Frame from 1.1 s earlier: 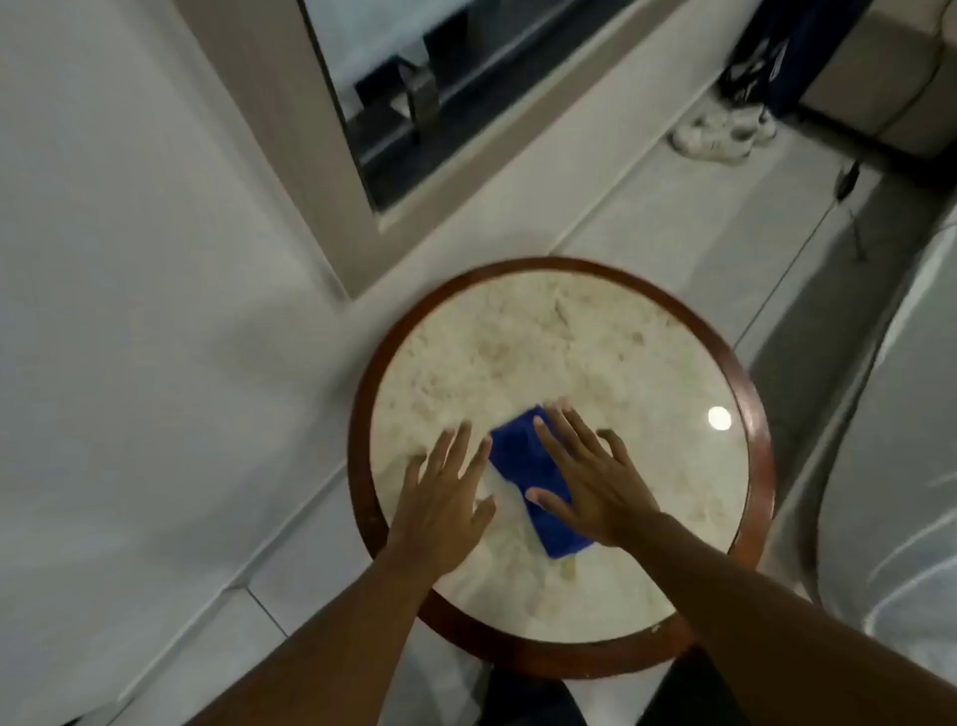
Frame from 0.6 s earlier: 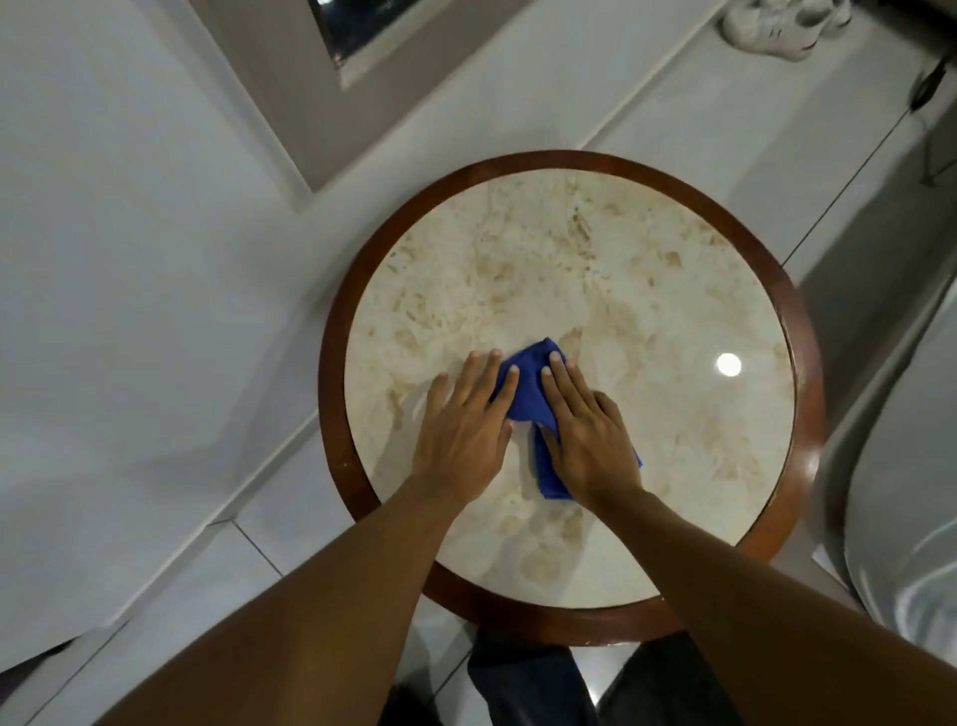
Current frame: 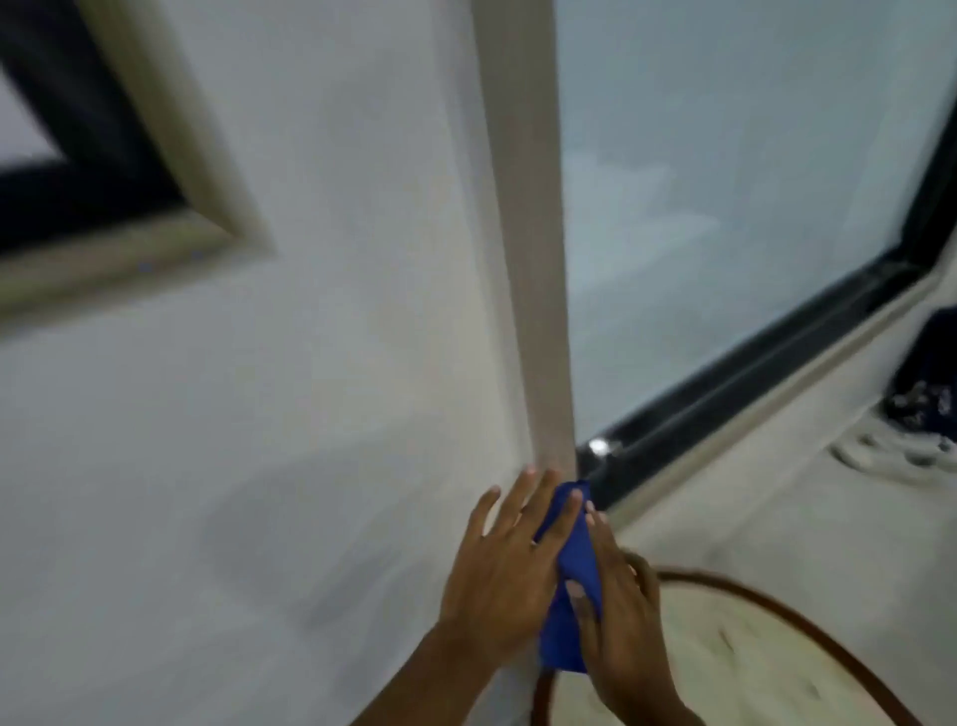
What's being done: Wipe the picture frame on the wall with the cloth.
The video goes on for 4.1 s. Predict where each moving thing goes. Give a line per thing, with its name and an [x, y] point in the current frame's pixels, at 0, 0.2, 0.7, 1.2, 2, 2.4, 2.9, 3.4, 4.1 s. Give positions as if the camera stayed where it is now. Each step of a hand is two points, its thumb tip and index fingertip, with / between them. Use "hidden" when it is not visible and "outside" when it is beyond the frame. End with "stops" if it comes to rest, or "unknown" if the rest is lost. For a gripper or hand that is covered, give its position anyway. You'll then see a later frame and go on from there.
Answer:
blue cloth: [570, 575] [388, 355] outside outside outside outside outside outside [41, 53]
left hand: [550, 547]/[563, 490] [373, 301]/[389, 197] outside outside outside outside outside outside outside
right hand: [564, 560]/[579, 495] [385, 327]/[428, 240] unknown

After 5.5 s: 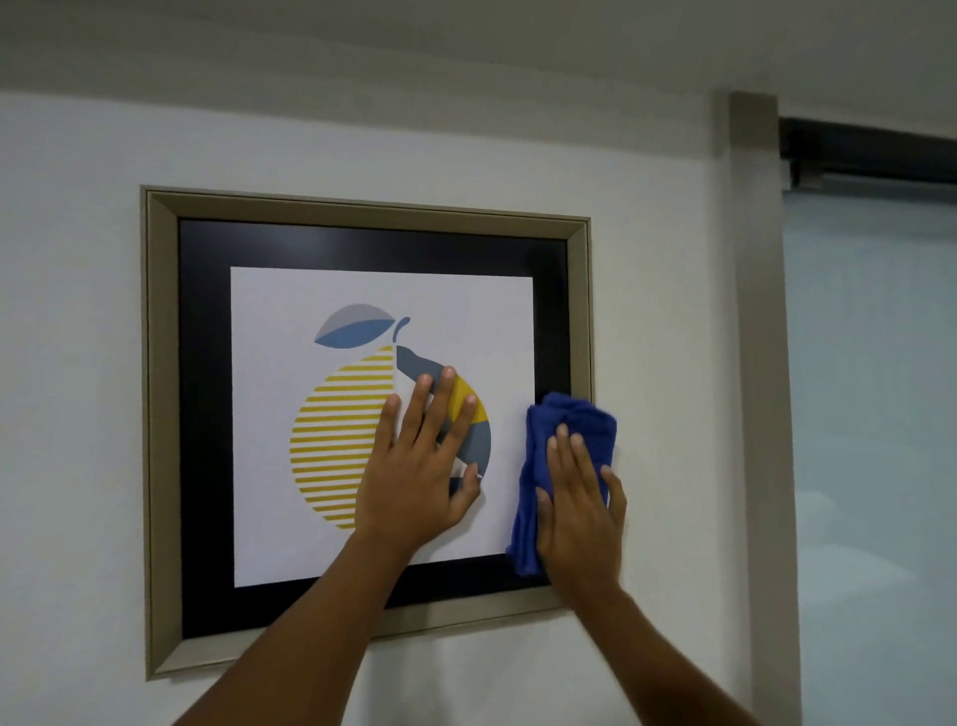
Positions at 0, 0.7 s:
blue cloth: [562, 484] [650, 694]
left hand: [471, 459]/[464, 390] [592, 620]/[563, 537]
right hand: [545, 485]/[559, 441] outside/[651, 662]

